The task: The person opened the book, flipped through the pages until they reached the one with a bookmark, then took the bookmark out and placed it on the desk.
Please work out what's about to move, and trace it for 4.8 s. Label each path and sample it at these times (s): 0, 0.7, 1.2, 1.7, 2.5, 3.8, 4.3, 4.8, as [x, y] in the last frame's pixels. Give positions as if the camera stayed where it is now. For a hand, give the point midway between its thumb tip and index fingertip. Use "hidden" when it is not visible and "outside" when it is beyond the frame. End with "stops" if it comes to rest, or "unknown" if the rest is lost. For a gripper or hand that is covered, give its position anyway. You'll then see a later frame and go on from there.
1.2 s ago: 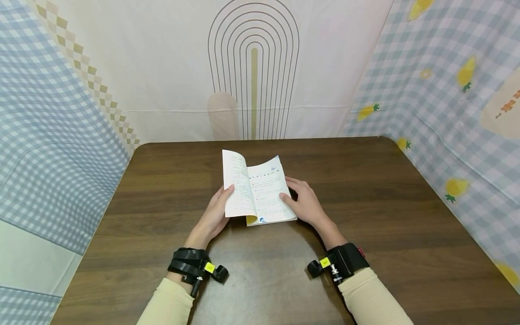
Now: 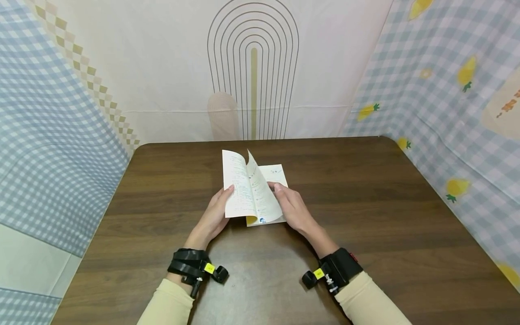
right hand: [272, 185] [254, 199] [251, 201] [251, 201] [251, 202] [276, 184] [284, 187] unknown

